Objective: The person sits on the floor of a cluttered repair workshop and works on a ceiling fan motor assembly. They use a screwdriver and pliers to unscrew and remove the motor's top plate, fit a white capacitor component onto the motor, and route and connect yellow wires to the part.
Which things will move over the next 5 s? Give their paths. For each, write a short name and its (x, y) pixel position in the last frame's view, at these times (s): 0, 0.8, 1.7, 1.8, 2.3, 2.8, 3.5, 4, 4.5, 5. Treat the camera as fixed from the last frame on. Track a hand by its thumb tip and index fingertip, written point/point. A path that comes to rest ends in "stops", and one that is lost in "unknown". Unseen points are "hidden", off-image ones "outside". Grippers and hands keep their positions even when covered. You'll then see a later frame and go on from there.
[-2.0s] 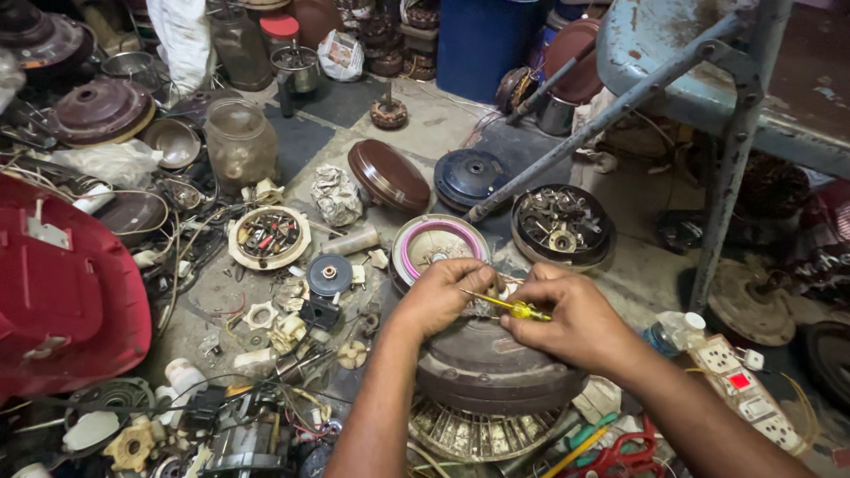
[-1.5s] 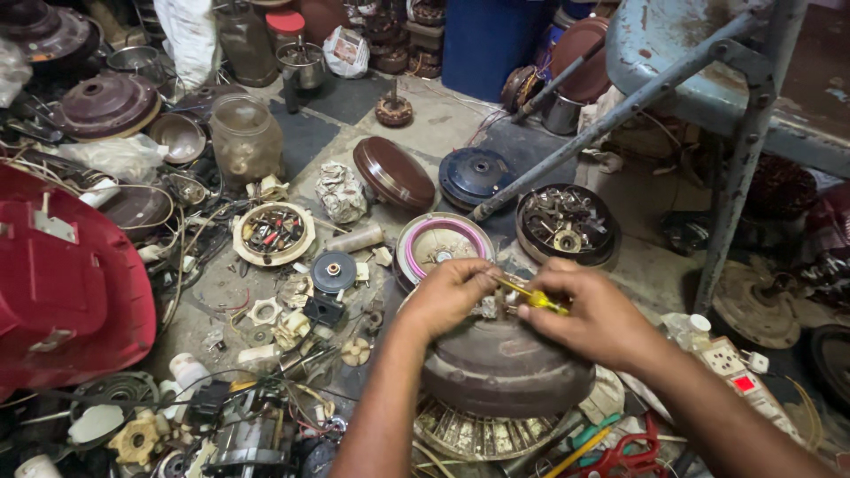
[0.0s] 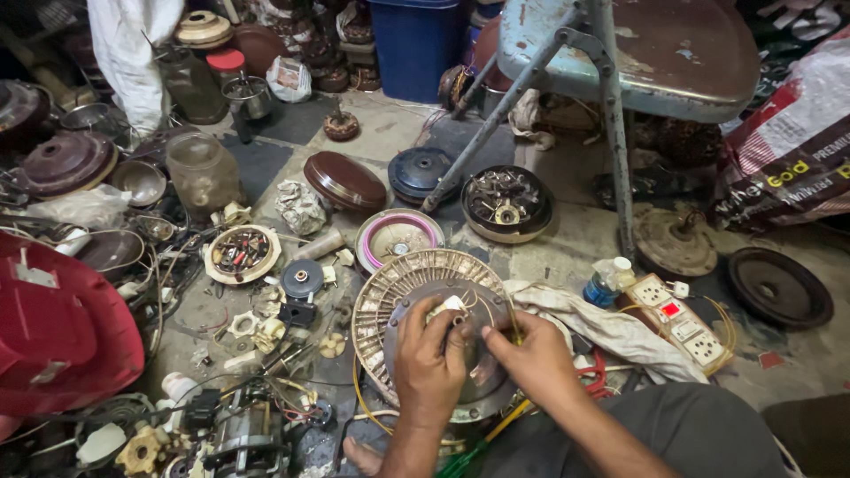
grey-brown ceiling fan motor: (458, 352) (467, 348) (467, 356) (465, 359) (471, 344) (485, 338) (577, 358) (560, 326) (499, 315) (462, 339)
small yellow screwdriver: (515, 328) (534, 342) (529, 320) (525, 323) hidden hidden hidden hidden hidden hidden
dirty white rag: (604, 327) (604, 327) (604, 327) (604, 327) (604, 327) (604, 327) (604, 327) (604, 327) (584, 303) (611, 323)
left hand: (459, 330)/(450, 312) (492, 317)/(491, 302) (493, 318)/(489, 306) (485, 310)/(477, 305) (488, 294)/(486, 290) (505, 274)/(497, 272) (592, 285)/(586, 270) (566, 264)/(560, 251) (515, 255)/(503, 224) (495, 283)/(492, 272)
right hand: (487, 333)/(490, 332) (506, 329)/(508, 331) (500, 329)/(506, 325) (502, 341)/(506, 334) outside/(547, 470) (571, 387)/(566, 369) (674, 382)/(663, 369) (620, 336)/(625, 346) (613, 332)/(621, 338) (708, 405)/(704, 415)

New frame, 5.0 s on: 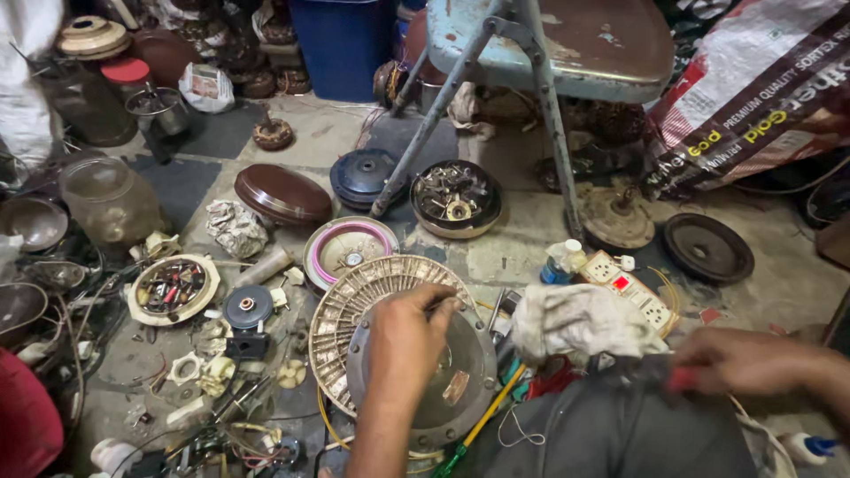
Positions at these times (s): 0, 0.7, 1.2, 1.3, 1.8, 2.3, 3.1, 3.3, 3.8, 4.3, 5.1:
grey-brown ceiling fan motor: (428, 369) (423, 382) (425, 376) (422, 376) (410, 373) (405, 373) (400, 377) stops
red-handled pliers: (651, 374) (717, 353) (647, 474) (645, 466) (467, 310) (465, 307) (452, 316) (454, 316) (455, 317) (448, 315) (459, 316)
dirty white rag: (578, 323) (442, 407) stops
left hand: (455, 302)/(450, 290) (417, 311)/(431, 282) (439, 310)/(435, 301) (439, 312)/(433, 302) (421, 294)/(420, 287) (419, 298)/(415, 288) (413, 301)/(414, 291) (413, 300)/(416, 295) (406, 298)/(409, 292) (408, 302)/(409, 294) (411, 301)/(412, 299)
right hand: (677, 388)/(674, 397) (766, 321)/(752, 314) outside/(648, 411) (657, 474)/(647, 403) (467, 338)/(466, 259) (469, 335)/(464, 280) (450, 343)/(447, 272) (454, 346)/(450, 286) (461, 346)/(450, 276) (452, 344)/(443, 278) (460, 347)/(457, 298)

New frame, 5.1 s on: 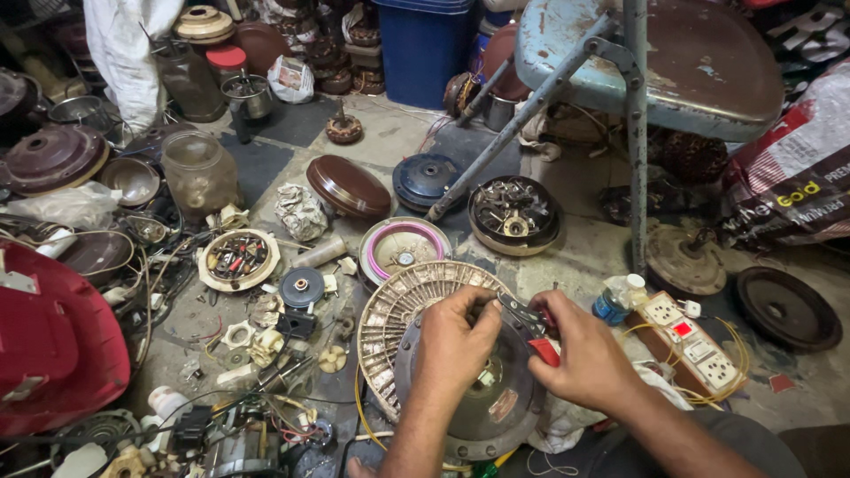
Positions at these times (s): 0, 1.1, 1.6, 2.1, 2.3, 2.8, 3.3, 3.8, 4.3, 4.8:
grey-brown ceiling fan motor: (475, 382) (480, 375) (478, 376) (475, 378) (472, 379) (468, 378) (461, 381) stops
red-handled pliers: (535, 329) (568, 432) stops
left hand: (498, 305)/(497, 303) (499, 316)/(500, 305) (507, 344)/(504, 332) (503, 359)/(504, 342) (501, 362)/(498, 341) (499, 362)/(494, 341) (493, 366)/(490, 342) stops
right hand: (533, 360)/(536, 311) (514, 348)/(515, 342) (528, 354)/(527, 339) (523, 346)/(523, 354) (528, 346)/(519, 356) (521, 362)/(523, 351) (521, 366)/(524, 342) (512, 361)/(508, 355) (514, 364)/(516, 351) (516, 375)/(516, 354)

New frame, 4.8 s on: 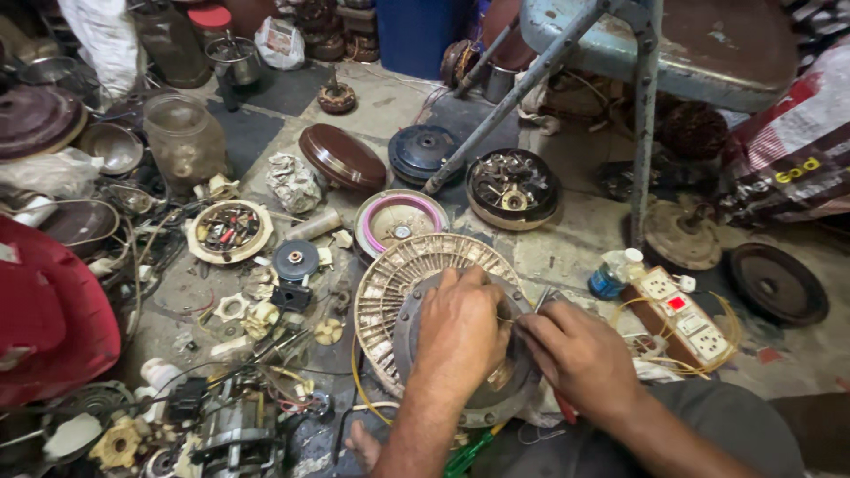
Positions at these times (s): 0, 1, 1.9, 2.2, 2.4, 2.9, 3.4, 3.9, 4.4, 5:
grey-brown ceiling fan motor: (469, 348) (474, 346) (471, 346) (472, 347) (467, 346) (470, 343) (503, 342) (509, 323) (495, 322) (522, 328)
small white connector block: hidden hidden hidden hidden hidden hidden (503, 313) (490, 267) (478, 265) (507, 276)
left hand: (503, 331)/(497, 305) (506, 325)/(503, 305) (506, 329)/(501, 306) (506, 331)/(502, 311) (504, 332)/(499, 310) (515, 331)/(506, 283) (524, 337)/(499, 302) (501, 264)/(478, 253) (487, 266)/(466, 258) (508, 295)/(493, 285)
right hand: (525, 342)/(526, 320) (525, 327)/(524, 325) (537, 338)/(537, 322) (525, 323)/(526, 323) (526, 332)/(530, 322) (524, 333)/(526, 320) (548, 328)/(536, 304) (536, 283)/(523, 270) (506, 309)/(499, 295) (527, 316)/(519, 304)

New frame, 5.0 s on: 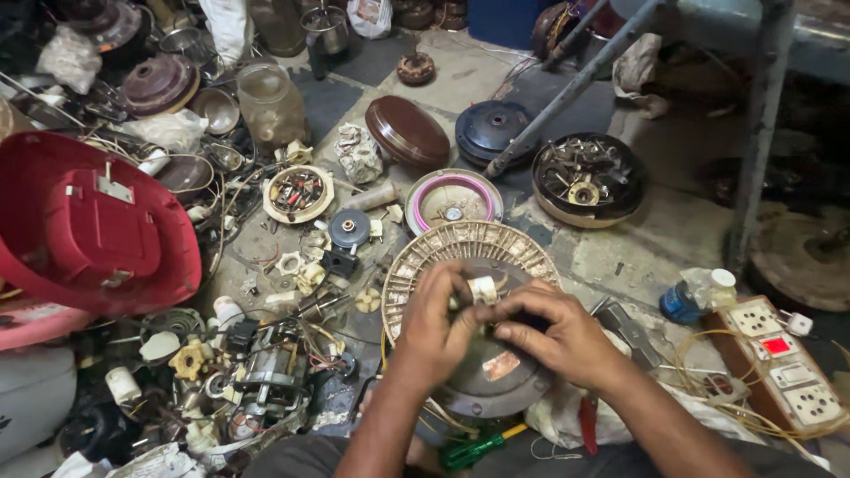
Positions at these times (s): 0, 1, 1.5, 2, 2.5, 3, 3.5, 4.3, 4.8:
grey-brown ceiling fan motor: (485, 348) (524, 383) (513, 377) (519, 372) (511, 365) (503, 364) (499, 364) (496, 364) (491, 363)
small white connector block: (481, 288) (518, 338) (503, 332) (516, 312) (511, 289) (504, 288) (498, 286) (494, 287) (490, 286)
left hand: (478, 309)/(462, 294) (532, 411)/(543, 384) (519, 404)/(522, 388) (509, 337)/(504, 311) (502, 295)/(502, 285) (495, 293)/(483, 277) (491, 292)/(475, 277) (488, 293)/(470, 282) (485, 294)/(467, 285)
right hand: (499, 335)/(494, 320) (550, 394)/(539, 376) (548, 389)/(533, 380) (534, 358)/(524, 344) (526, 328)/(520, 312) (517, 330)/(516, 318) (510, 325)/(516, 317) (505, 325)/(511, 291) (501, 325)/(509, 291)

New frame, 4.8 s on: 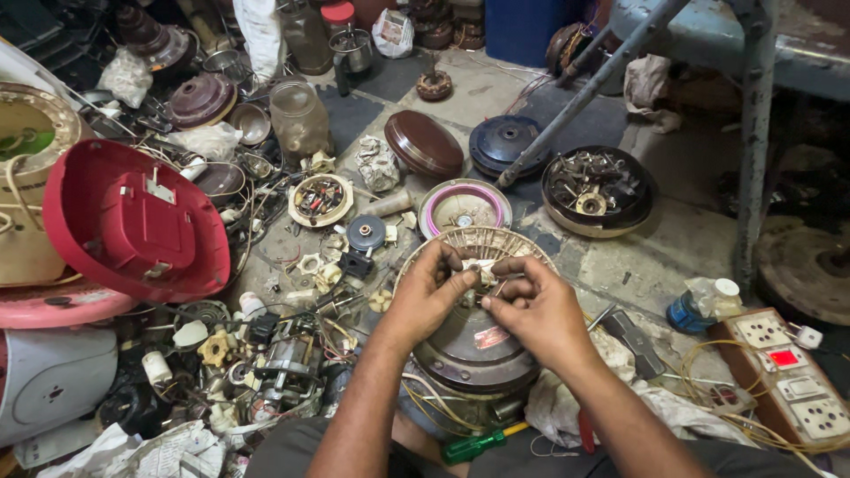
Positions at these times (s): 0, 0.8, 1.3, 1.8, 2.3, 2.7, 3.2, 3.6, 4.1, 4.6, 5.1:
grey-brown ceiling fan motor: (477, 337) (467, 348) (465, 350) (478, 355) (484, 364) (495, 369) (503, 362) (505, 377) (501, 372) (492, 369) (491, 367)
small yellow screwdriver: hidden hidden hidden hidden hidden hidden hidden hidden (543, 425) (538, 413) (528, 398)
small white connector block: (478, 271) (467, 281) (464, 295) (476, 308) (484, 313) (493, 315) (495, 347) (497, 359) (496, 356) (489, 354) (489, 350)
left hand: (473, 277)/(458, 269) (474, 286)/(457, 272) (471, 314)/(450, 300) (485, 331)/(462, 308) (482, 382)/(507, 322) (495, 370)/(510, 331) (501, 385)/(516, 328) (508, 400)/(516, 339) (502, 394)/(505, 337) (499, 388)/(499, 331) (499, 386)/(499, 330)
right hand: (485, 304)/(494, 275) (483, 311)/(495, 285) (489, 332)/(497, 290) (501, 338)/(506, 303) (508, 356)/(510, 313) (510, 354)/(514, 306) outside outside/(547, 472) (532, 428)/(533, 389) (529, 423)/(529, 385) (532, 416)/(528, 381)

